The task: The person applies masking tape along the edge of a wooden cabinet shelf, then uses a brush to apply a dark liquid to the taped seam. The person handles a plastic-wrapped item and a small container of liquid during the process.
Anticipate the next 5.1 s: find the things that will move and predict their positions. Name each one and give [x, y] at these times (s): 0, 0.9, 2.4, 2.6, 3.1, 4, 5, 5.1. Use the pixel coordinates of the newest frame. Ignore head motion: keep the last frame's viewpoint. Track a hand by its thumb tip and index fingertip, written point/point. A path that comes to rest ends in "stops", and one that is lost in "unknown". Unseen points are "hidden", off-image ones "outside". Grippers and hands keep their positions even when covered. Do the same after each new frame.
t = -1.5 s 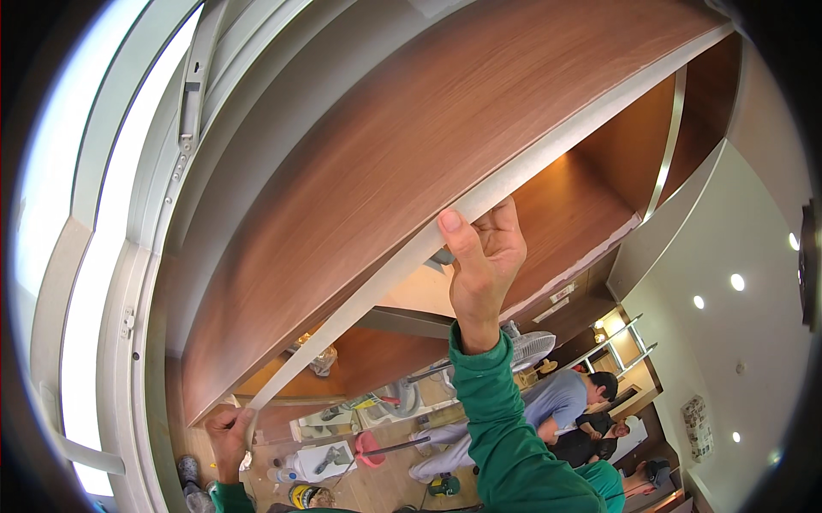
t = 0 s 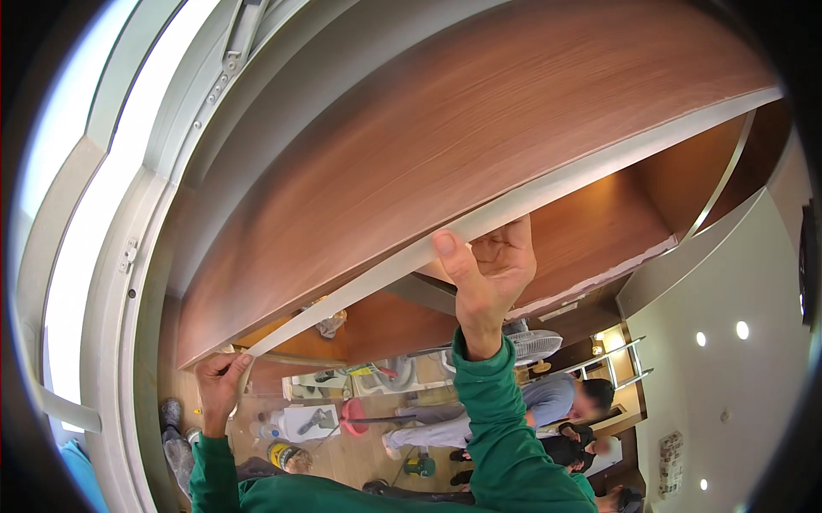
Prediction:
left hand: [247, 357]/[248, 359] [245, 353]/[246, 354] [252, 355]/[253, 358] [249, 351]/[251, 355] [247, 344]/[247, 351] [248, 345]/[250, 350] [251, 341]/[253, 347] [252, 340]/[254, 347]
right hand: [437, 237]/[482, 189] [496, 192]/[526, 163] [385, 268]/[421, 219] [383, 268]/[420, 220] [453, 311]/[465, 288] [339, 294]/[350, 293] [402, 276]/[403, 288] [408, 255]/[406, 276]

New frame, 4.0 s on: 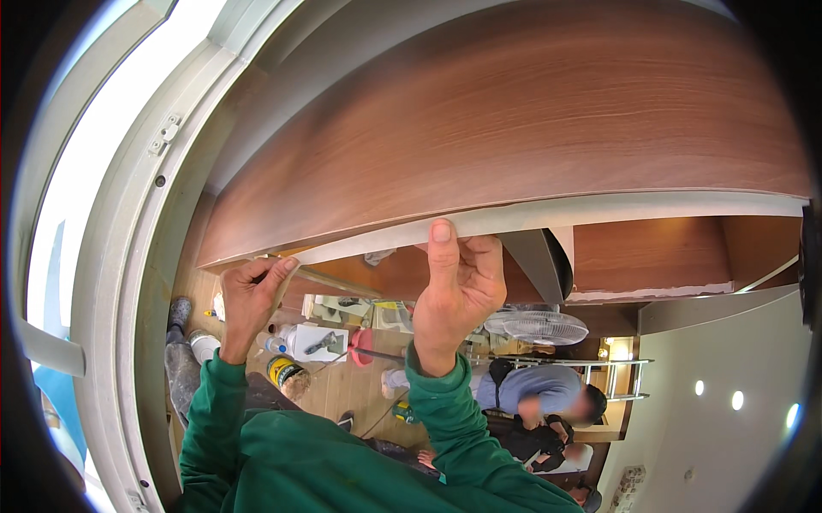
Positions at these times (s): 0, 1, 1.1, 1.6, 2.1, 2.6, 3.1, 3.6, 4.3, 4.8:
roll of cream masking tape: [281, 285] [286, 281] [288, 280] [288, 291] hidden hidden hidden hidden [296, 300] [291, 293]
left hand: [291, 260]/[290, 266] [296, 256]/[294, 262] [297, 255]/[295, 263] [291, 268]/[286, 276] [242, 243]/[244, 234] [230, 255]/[244, 238] [288, 247]/[295, 231] [489, 232]/[479, 226] [489, 214]/[468, 216] [483, 213]/[455, 220]
right hand: [437, 227]/[449, 230] [531, 230]/[520, 243] [543, 209]/[526, 231] [451, 222]/[457, 235] [342, 202]/[362, 212] [358, 212]/[353, 218] [400, 354]/[387, 355] [404, 273]/[387, 267] [551, 231]/[578, 217] [520, 215]/[550, 202]

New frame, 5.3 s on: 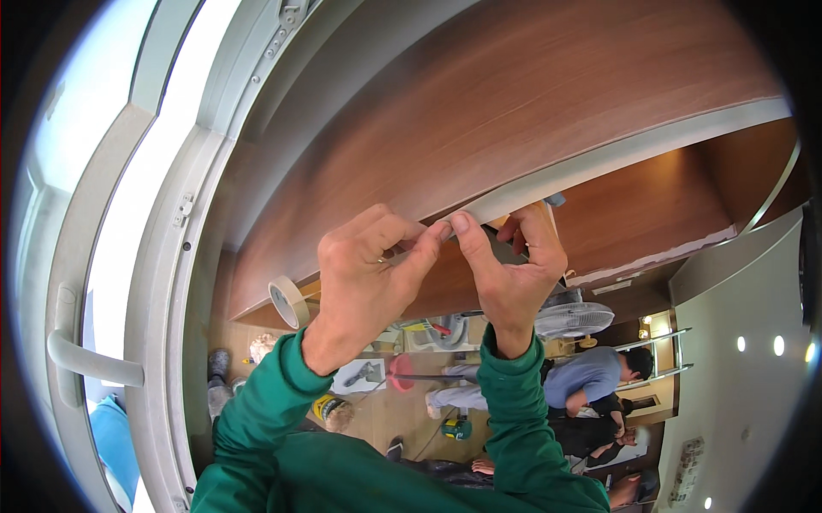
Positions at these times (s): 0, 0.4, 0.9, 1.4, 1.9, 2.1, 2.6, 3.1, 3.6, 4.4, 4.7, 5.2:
roll of cream masking tape: [289, 303] [294, 304] [291, 304] [287, 305] [283, 300] [283, 300] [286, 301] [275, 300] stops
left hand: [434, 232]/[420, 238] [433, 229]/[423, 232] [433, 226]/[419, 234] [416, 242]/[396, 247] [403, 240]/[390, 246] [403, 241]/[390, 247] [404, 242]/[383, 254] [351, 276]/[337, 276] [343, 274]/[336, 276] stops
right hand: [464, 219]/[484, 203] [465, 219]/[485, 203] [482, 201]/[503, 193] [471, 209]/[485, 194] [454, 223]/[482, 199] [452, 227]/[484, 199] [445, 222]/[484, 192] [429, 236]/[483, 181] [416, 238]/[479, 187] stops

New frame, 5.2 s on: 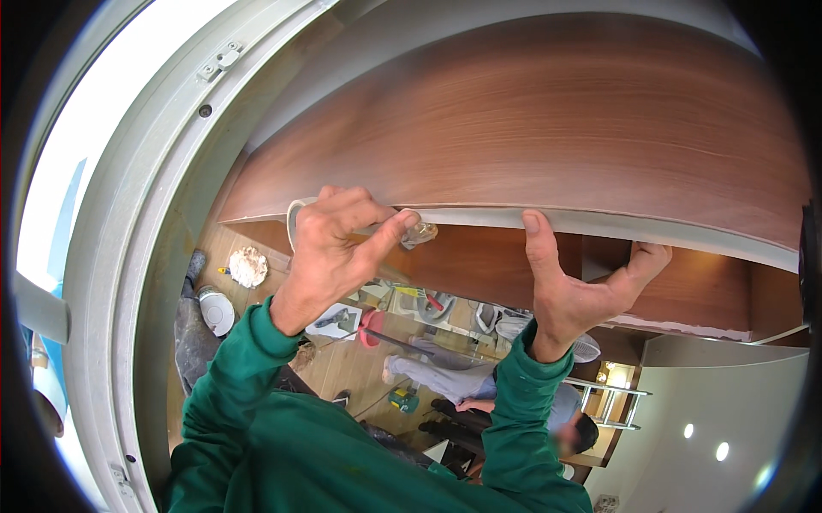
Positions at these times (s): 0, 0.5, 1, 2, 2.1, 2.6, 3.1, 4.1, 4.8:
roll of cream masking tape: [297, 223] [298, 224] [300, 226] [302, 233] [301, 231] [291, 238] [290, 252] [292, 244] [292, 245]
left hand: [406, 221]/[396, 222] [404, 215]/[388, 219] [403, 215]/[388, 220] [400, 255]/[388, 256] [397, 242]/[385, 246] [403, 226]/[393, 226] [398, 224]/[390, 224] [407, 220]/[397, 222] [408, 219]/[398, 218]
right hand: [536, 214]/[632, 204] [507, 287]/[578, 264] [490, 210]/[510, 192] [490, 227]/[512, 205] [497, 223]/[517, 200] [511, 215]/[526, 194] [505, 215]/[523, 193] [461, 212]/[495, 192] [438, 218]/[485, 188]

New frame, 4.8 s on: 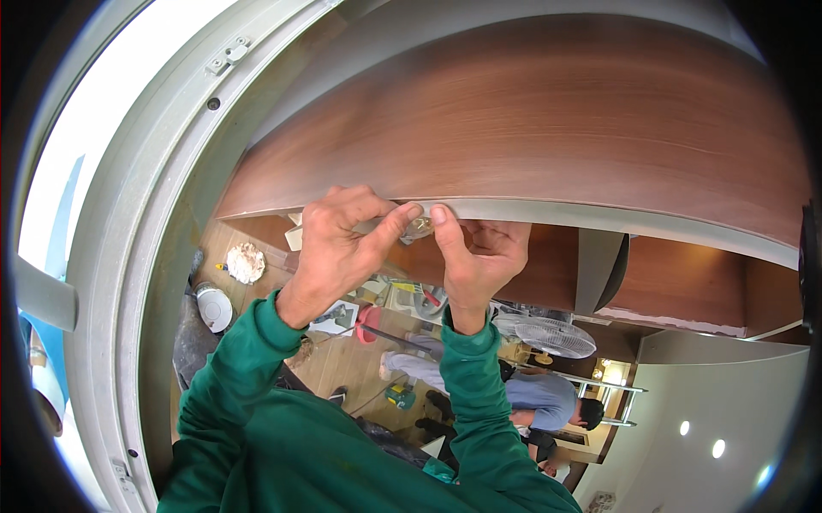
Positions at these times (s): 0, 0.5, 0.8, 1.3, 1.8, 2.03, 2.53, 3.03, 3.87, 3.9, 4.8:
roll of cream masking tape: [295, 237] [296, 235] [297, 245] [291, 258] [286, 270] [250, 247] [258, 246] [268, 240] stops
left hand: [410, 212]/[400, 212] [410, 211]/[400, 210] [401, 216]/[380, 216] [339, 217]/[332, 197] [295, 300]/[288, 286] [260, 272]/[253, 263] [263, 244]/[265, 232] [274, 234]/[272, 231] stops
right hand: [440, 211]/[486, 183] [444, 207]/[483, 184] [430, 207]/[459, 187] [441, 183]/[448, 177] [407, 200]/[432, 178] [414, 202]/[438, 182] [358, 223]/[395, 198] [361, 218]/[401, 193] [363, 216]/[395, 196] [364, 216]/[395, 196] [367, 217]/[402, 192]

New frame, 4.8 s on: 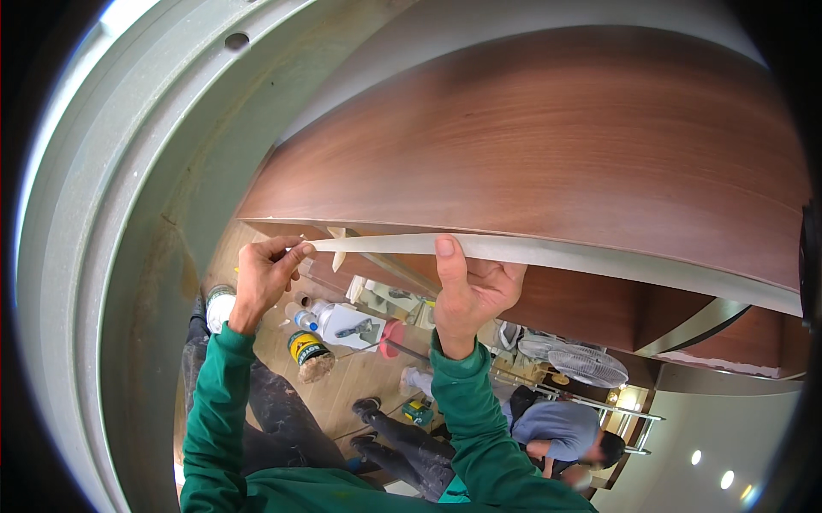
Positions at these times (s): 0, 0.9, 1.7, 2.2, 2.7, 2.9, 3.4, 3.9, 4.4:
left hand: [308, 246]/[304, 242] [309, 241]/[305, 236] [316, 237]/[313, 237] [318, 236]/[313, 236] [324, 232]/[318, 230] stops
right hand: [442, 243]/[491, 215] [431, 237]/[478, 209] [380, 236]/[418, 210] stops

